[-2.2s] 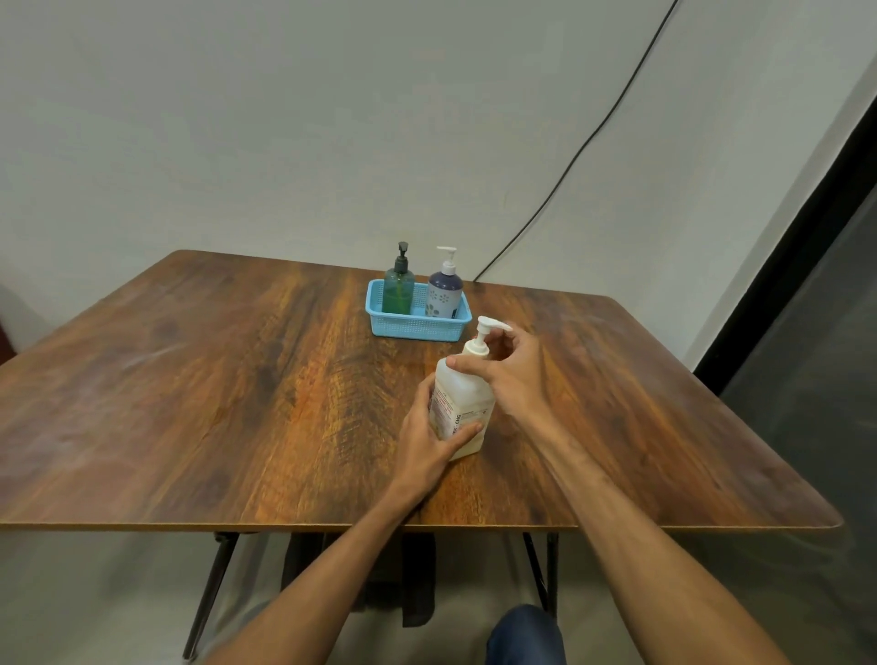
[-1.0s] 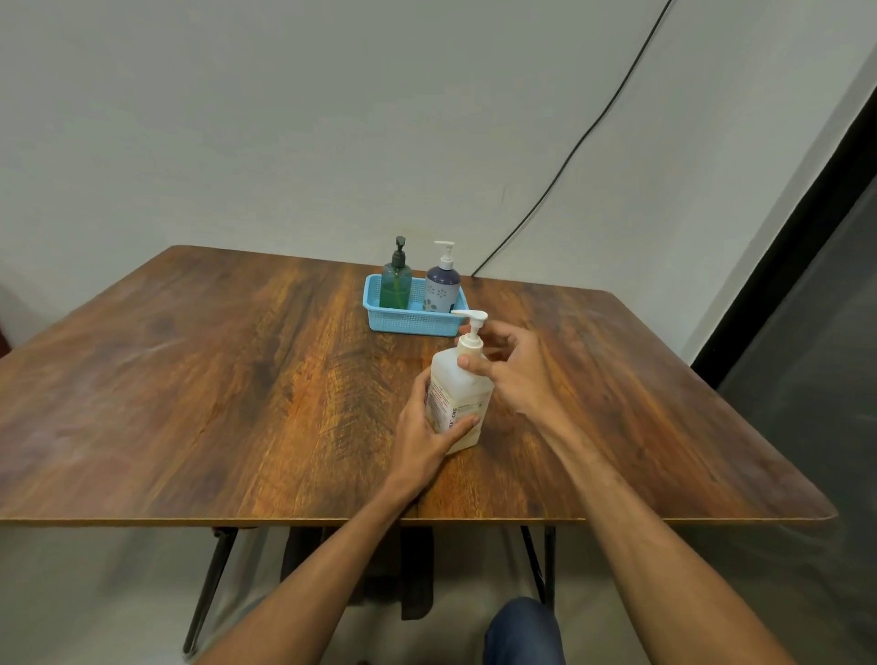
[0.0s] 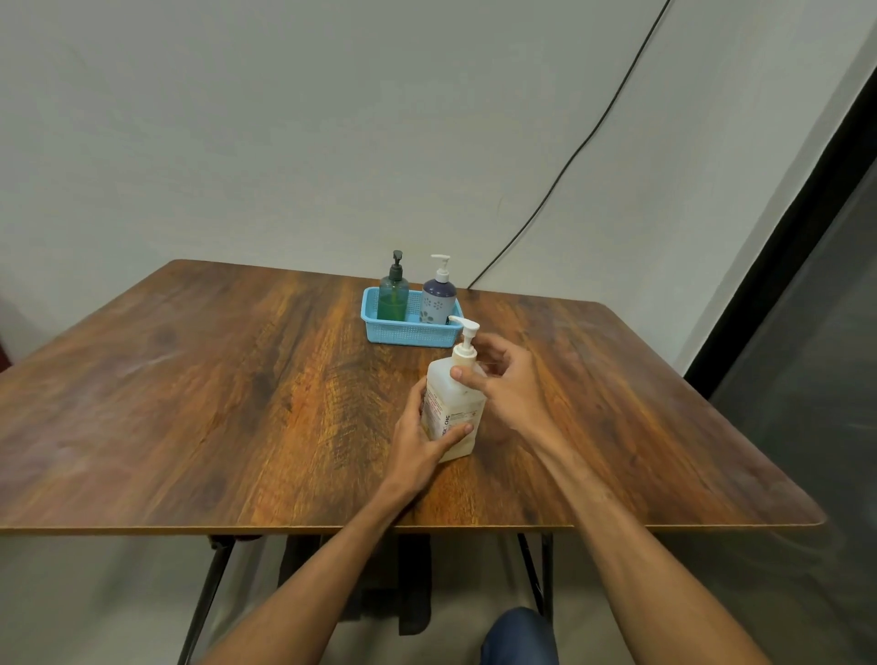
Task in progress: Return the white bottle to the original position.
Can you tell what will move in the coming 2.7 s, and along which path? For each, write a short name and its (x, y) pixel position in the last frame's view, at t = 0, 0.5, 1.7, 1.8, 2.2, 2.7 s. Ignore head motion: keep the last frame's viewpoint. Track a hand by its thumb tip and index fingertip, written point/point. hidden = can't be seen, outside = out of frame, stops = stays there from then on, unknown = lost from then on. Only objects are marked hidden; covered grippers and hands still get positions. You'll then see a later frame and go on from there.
white translucent plastic bottle: (454, 407) (455, 406) (571, 237) (584, 243) (599, 266) (597, 287)
white pump cap with tube: (466, 344) (465, 344) (574, 211) (585, 220) (599, 250) (599, 271)
left hand: (472, 424)/(439, 375) (460, 434)/(434, 379) (575, 251)/(550, 235) (589, 259)/(568, 238) (595, 287)/(586, 262) (597, 304)/(582, 287)
right hand: (452, 371)/(464, 337) (462, 432)/(466, 372) (569, 240)/(575, 218) (588, 254)/(589, 229) (600, 273)/(601, 248) (604, 295)/(598, 277)

